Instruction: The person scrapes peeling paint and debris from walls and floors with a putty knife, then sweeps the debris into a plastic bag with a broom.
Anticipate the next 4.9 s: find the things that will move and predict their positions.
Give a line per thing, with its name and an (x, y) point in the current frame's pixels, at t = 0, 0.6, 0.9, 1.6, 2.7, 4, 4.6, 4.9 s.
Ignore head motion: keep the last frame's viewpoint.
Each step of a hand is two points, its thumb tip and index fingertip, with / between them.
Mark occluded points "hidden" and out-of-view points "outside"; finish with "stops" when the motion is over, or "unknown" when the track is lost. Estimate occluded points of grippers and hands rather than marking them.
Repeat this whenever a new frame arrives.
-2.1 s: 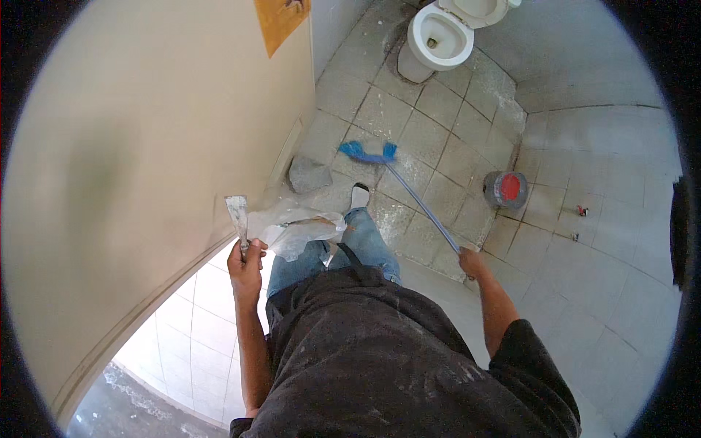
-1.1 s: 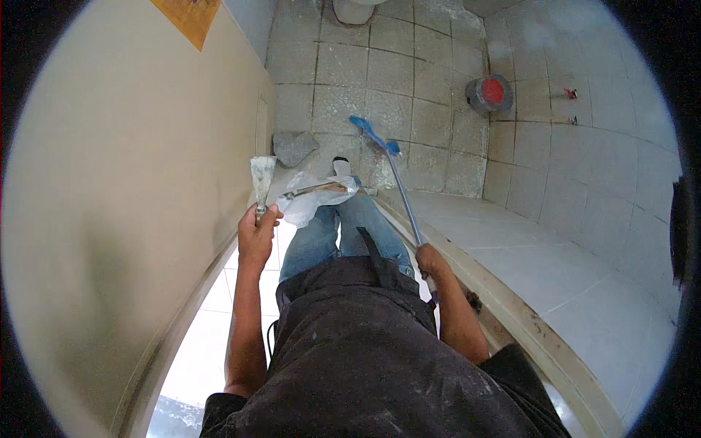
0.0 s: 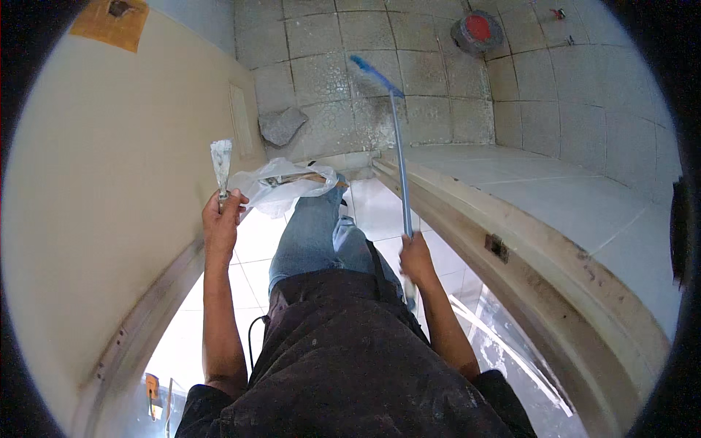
blue long-handled broom: (401, 159) (392, 183) (378, 180) (374, 194) (385, 197) (378, 221) (370, 212) (369, 219)
paint-stained putty knife: (222, 173) (223, 174) (229, 170) (228, 178) (233, 183) (231, 188) (232, 195) (236, 207)
translucent plastic bag with debris: (283, 184) (279, 190) (274, 199) (271, 184) (277, 199) (273, 209) (271, 224) (277, 241)
left hand: (236, 191)/(241, 200) (237, 191)/(242, 196) (237, 192)/(241, 195) (236, 197)/(238, 202) (240, 203)/(241, 207) (238, 208)/(241, 209) (240, 217)/(241, 218) (245, 228)/(247, 229)
right hand: (403, 235)/(407, 237) (376, 243)/(372, 249) (339, 228)/(338, 237) (343, 258)/(346, 268) (389, 284)/(401, 272) (386, 324)/(394, 308) (374, 332)/(381, 319) (384, 314)/(390, 301)

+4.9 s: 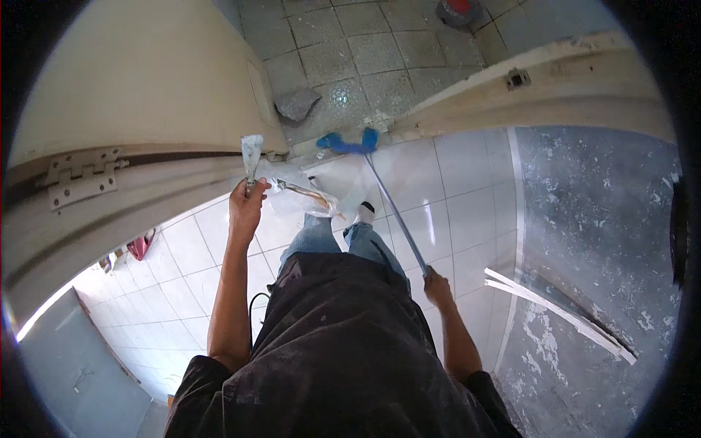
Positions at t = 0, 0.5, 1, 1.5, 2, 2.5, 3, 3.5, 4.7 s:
blue long-handled broom: (390, 199) (427, 210) (500, 211) (491, 151) (437, 163) stops
paint-stained putty knife: (251, 163) (254, 167) (267, 171) (265, 183) (296, 146) (321, 98) (375, 72) (381, 79) (373, 104)
translucent plastic bag with debris: (298, 194) (316, 189) (339, 181) (332, 200) (326, 157) (327, 94) (326, 89) (324, 84) (329, 90)
left hand: (262, 182)/(266, 188) (272, 184)/(275, 190) (283, 188)/(288, 195) (284, 203)/(289, 204) (305, 159)/(307, 164) (320, 109)/(324, 111) (322, 82)/(320, 75) (319, 70)/(314, 61) (312, 78)/(315, 76)
right hand: (426, 273)/(429, 260) (502, 319)/(504, 303) (563, 263)/(561, 258) (563, 142)/(563, 134) (381, 193)/(383, 190) (317, 130)/(315, 127) (380, 84)/(381, 81) (386, 72)/(390, 70) (373, 98)/(372, 96)

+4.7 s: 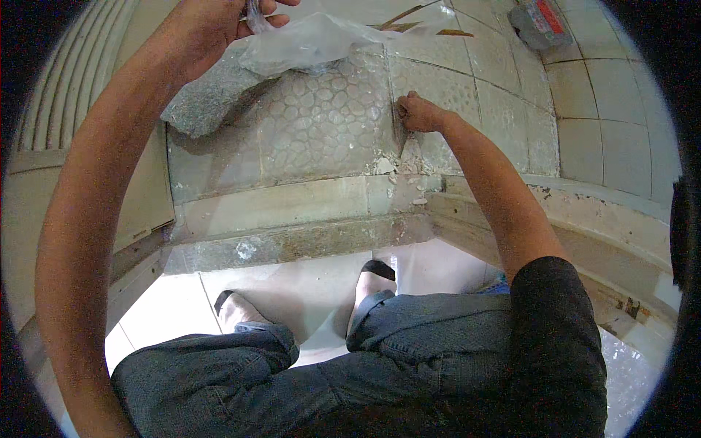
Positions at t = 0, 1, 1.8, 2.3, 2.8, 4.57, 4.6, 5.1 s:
paint-stained putty knife: (401, 131) (491, 35) outside (392, 114) (387, 143) (456, 26) (458, 38) (408, 136)
translucent plastic bag with debris: (329, 35) (338, 3) (311, 16) (302, 32) (304, 41) (306, 11) (309, 10) (314, 27)
right hand: (407, 118)/(405, 112) (501, 16)/(509, 23) outside (398, 87)/(400, 75) (386, 115)/(384, 105) (484, 11)/(496, 8) (475, 23)/(486, 19) (413, 105)/(409, 94)

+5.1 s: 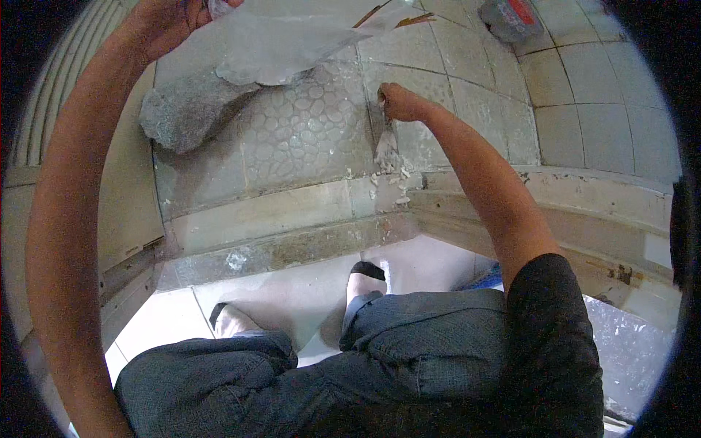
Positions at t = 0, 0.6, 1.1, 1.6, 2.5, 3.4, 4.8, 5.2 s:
paint-stained putty knife: (387, 138) (389, 143) (416, 120) (448, 1) (418, 91) (413, 145) (407, 160) (411, 163)
translucent plastic bag with debris: (290, 38) (290, 41) (283, 29) (277, 15) (277, 37) (278, 53) (276, 62) (271, 60)
right hand: (389, 108)/(384, 98) (381, 119)/(381, 111) (409, 93)/(413, 93) outside (428, 61)/(435, 56) (408, 118)/(408, 105) (401, 130)/(400, 118) (401, 136)/(399, 122)

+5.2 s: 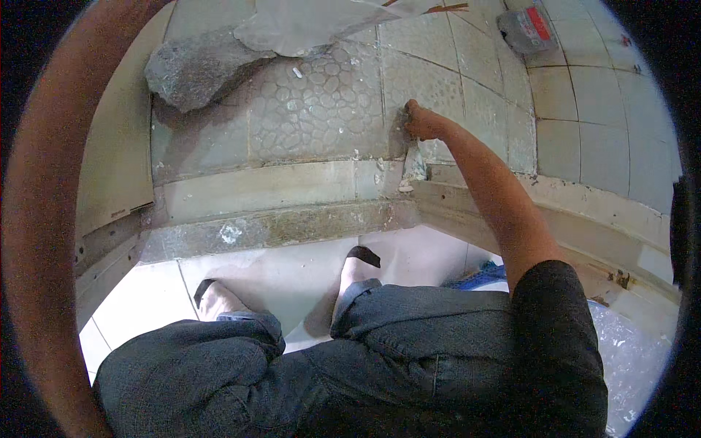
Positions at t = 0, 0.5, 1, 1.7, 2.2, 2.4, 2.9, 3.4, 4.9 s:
paint-stained putty knife: (415, 153) (430, 133) outside outside (393, 74) (378, 68) (301, 79) (258, 117) outside
translucent plastic bag with debris: (307, 23) (320, 6) outside outside outside outside outside (299, 2) outside
right hand: (409, 125)/(408, 112) (422, 109)/(422, 105) outside outside (413, 58)/(427, 60) (404, 56)/(414, 62) (321, 58)/(328, 54) (266, 79)/(282, 71) outside

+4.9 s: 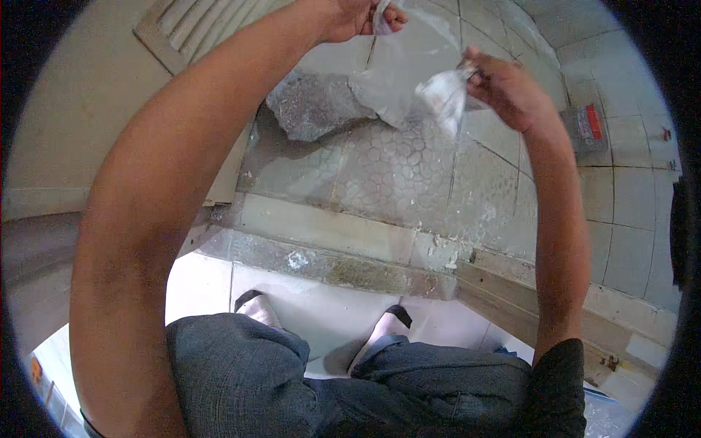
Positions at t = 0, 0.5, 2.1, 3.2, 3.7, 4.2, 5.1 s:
paint-stained putty knife: (452, 88) (476, 43) (450, 251) (542, 96) (546, 98) (470, 223) (467, 236)
translucent plastic bag with debris: (405, 74) (423, 84) (402, 121) (428, 74) (444, 78) (428, 97) (423, 106)
left hand: outside outside outside outside/(404, 1) outside/(414, 20) outside/(418, 16) outside/(402, 14)
right hand: (474, 56)/(463, 63) (515, 27)/(528, 26) (439, 227)/(437, 212) (571, 66)/(563, 74) (584, 92)/(601, 99) (483, 195)/(489, 190) (470, 207)/(477, 197)

